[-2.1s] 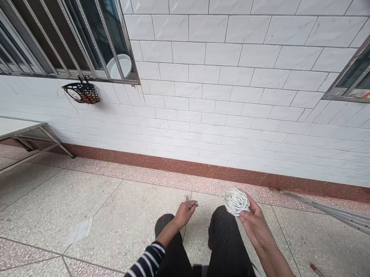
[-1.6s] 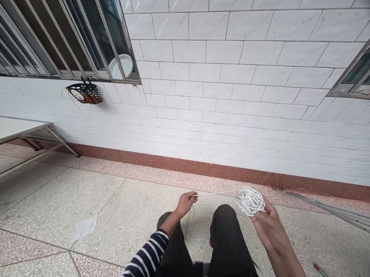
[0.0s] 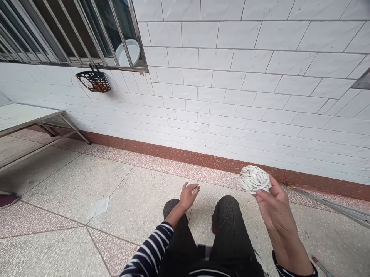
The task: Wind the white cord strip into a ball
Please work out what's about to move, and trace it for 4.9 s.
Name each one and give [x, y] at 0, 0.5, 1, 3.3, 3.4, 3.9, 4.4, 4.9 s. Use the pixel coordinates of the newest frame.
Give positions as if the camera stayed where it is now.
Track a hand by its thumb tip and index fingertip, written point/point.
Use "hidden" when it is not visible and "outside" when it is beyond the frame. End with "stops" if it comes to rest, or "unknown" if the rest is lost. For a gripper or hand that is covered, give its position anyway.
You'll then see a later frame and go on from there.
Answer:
large white cord ball: [255, 179] [292, 182] [289, 186] [208, 220] [210, 219] [229, 193] [214, 205] [229, 190]
left hand: [198, 187]/[201, 191] [198, 184]/[201, 185] [188, 140]/[192, 140] unknown
right hand: [254, 187]/[259, 171] [286, 189]/[300, 175] [281, 194]/[301, 179] [209, 229]/[208, 212] [212, 229]/[211, 209] [227, 198]/[231, 182] [213, 214]/[214, 197] [226, 196]/[231, 181]

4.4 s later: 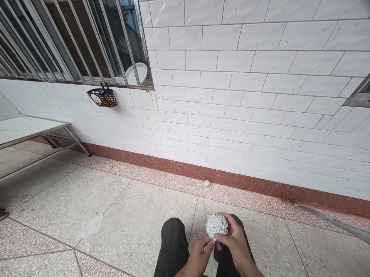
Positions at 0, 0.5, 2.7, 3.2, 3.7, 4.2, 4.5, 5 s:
large white cord ball: [217, 226] [233, 208] [341, 199] [216, 205] [216, 227] [217, 236] [229, 214] [213, 254]
left hand: [216, 240]/[220, 251] [210, 242]/[209, 257] [165, 194]/[168, 192] [217, 202]/[219, 204] [208, 232]/[208, 241] [209, 229]/[210, 237] [215, 254]/[216, 264] [208, 232]/[208, 240]
right hand: [217, 237]/[217, 217] [230, 216]/[235, 198] [319, 201]/[354, 195] [214, 210]/[216, 199] [215, 233]/[215, 221] [222, 244]/[218, 225] [226, 218]/[231, 210] [218, 261]/[211, 244]

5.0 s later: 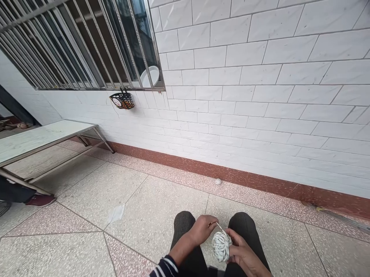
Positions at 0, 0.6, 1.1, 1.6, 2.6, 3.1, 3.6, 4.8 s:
large white cord ball: [221, 245] [243, 229] [273, 208] [292, 204] [367, 211] [230, 202] [239, 207] [223, 244]
left hand: [218, 225]/[217, 233] [215, 210]/[217, 211] [208, 198]/[212, 197] [205, 193]/[207, 193] [184, 195]/[186, 198] [227, 203]/[230, 200] [226, 237]/[223, 248] [221, 236]/[222, 243]
right hand: [227, 252]/[220, 236] [246, 241]/[240, 211] [278, 215]/[279, 205] [293, 212]/[295, 194] [364, 222]/outside [232, 208]/[233, 193] [236, 210]/[241, 200] [228, 254]/[224, 235]

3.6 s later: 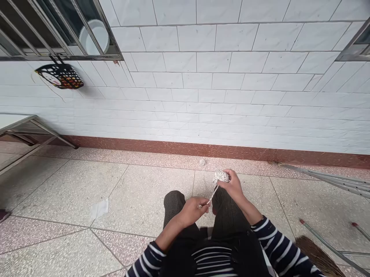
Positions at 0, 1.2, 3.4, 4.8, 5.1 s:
large white cord ball: [221, 178] [209, 211] [205, 206] [253, 191] [259, 171]
left hand: [210, 205]/[209, 214] [206, 205]/[208, 210] [207, 215]/[209, 219] [210, 210]/[211, 214] [194, 192]/[197, 198]
right hand: [218, 182]/[222, 172] [214, 218]/[210, 204] [206, 213]/[206, 198] [255, 197]/[257, 177] [261, 178]/[264, 160]

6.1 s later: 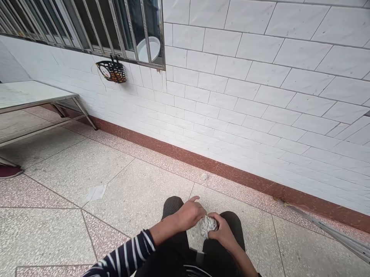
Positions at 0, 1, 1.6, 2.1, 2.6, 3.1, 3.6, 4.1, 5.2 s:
large white cord ball: [208, 225] [213, 223] [231, 199] [204, 237] [219, 220] [229, 211] [249, 209] [255, 208] [225, 198]
left hand: [204, 216]/[202, 222] [202, 224]/[200, 231] [205, 237]/[198, 246] [201, 213]/[201, 219] [204, 221]/[201, 229] [207, 222]/[206, 227] [199, 196]/[201, 199] [196, 196]/[201, 194] [213, 217]/[212, 228]
right hand: [210, 234]/[206, 219] [216, 230]/[215, 212] [230, 205]/[233, 190] [206, 251]/[203, 226] [222, 227]/[222, 205] [229, 216]/[232, 199] [249, 214]/[251, 198] [256, 213]/[258, 199] [221, 201]/[225, 188]

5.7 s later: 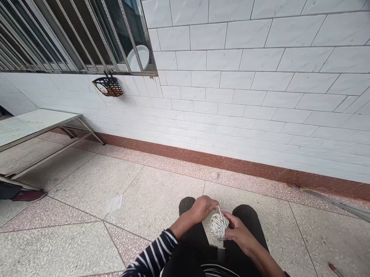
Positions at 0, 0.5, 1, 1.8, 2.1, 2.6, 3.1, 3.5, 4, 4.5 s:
large white cord ball: [219, 225] [240, 204] [247, 191] [226, 223] [225, 223] [244, 221] [226, 206] [239, 194] [229, 206] [229, 216]
left hand: [220, 205]/[216, 212] [221, 212]/[220, 223] [226, 228]/[224, 238] [221, 206]/[224, 210] [220, 210]/[224, 214] [202, 200]/[207, 202] [227, 208]/[230, 206] [222, 207]/[223, 215] [222, 206]/[221, 211] [222, 204]/[226, 206]
right hand: [223, 234]/[217, 216] [244, 206]/[242, 197] [245, 195]/[249, 184] [230, 226]/[224, 205] [231, 228]/[223, 210] [250, 226]/[239, 205] [227, 212]/[223, 195] [241, 199]/[237, 181] [229, 209]/[228, 199] [234, 223]/[229, 204]

